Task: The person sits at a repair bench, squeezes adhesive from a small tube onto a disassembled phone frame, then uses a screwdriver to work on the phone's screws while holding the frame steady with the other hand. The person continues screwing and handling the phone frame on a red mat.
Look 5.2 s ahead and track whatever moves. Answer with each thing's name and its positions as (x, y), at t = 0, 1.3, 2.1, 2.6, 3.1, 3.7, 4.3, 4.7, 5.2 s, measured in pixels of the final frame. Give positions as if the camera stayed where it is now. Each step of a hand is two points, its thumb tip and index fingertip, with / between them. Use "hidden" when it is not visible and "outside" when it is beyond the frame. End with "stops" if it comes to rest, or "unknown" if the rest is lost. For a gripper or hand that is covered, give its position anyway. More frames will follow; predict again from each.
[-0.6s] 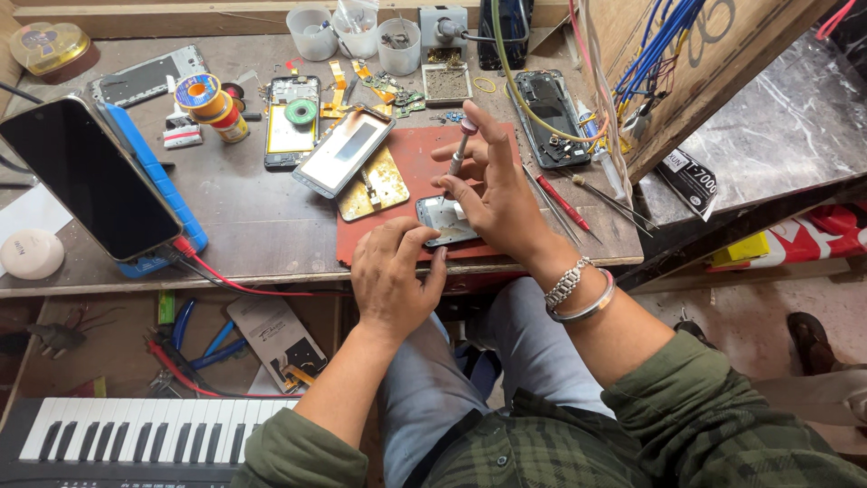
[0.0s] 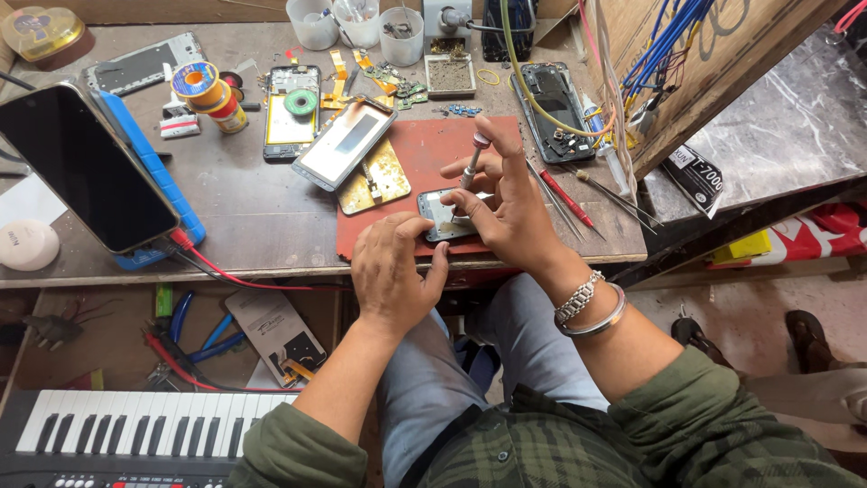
small silver precision screwdriver with pink cap: (470, 169) (460, 189) (467, 181) (474, 171) (499, 147) (447, 203) (499, 137) (472, 179) (453, 186)
right hand: (454, 198)/(480, 122) (462, 181)/(461, 144) (462, 192)/(479, 134) (457, 207)/(486, 122) (490, 180)/(507, 87) (450, 221)/(434, 177) (497, 151)/(490, 107) (466, 205)/(500, 123) (445, 213)/(461, 147)

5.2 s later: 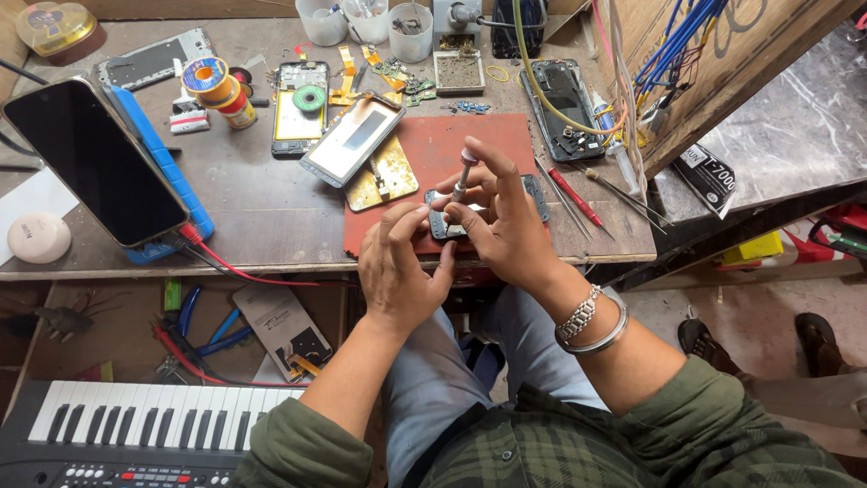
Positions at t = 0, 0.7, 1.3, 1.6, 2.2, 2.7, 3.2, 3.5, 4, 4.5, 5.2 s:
small silver precision screwdriver with pink cap: (461, 184) (458, 187) (449, 204) (458, 203) (454, 209) (464, 212) (454, 211) (459, 210) (459, 217) (458, 211) (463, 199)
right hand: (452, 212)/(470, 145) (456, 209)/(464, 148) (444, 220)/(445, 183) (443, 218)/(453, 176) (432, 222)/(446, 186) (454, 227)/(467, 191) (445, 224)/(454, 189) (457, 213)/(453, 186) (463, 217)/(458, 197) (458, 219)/(458, 189) (456, 209)/(470, 165)

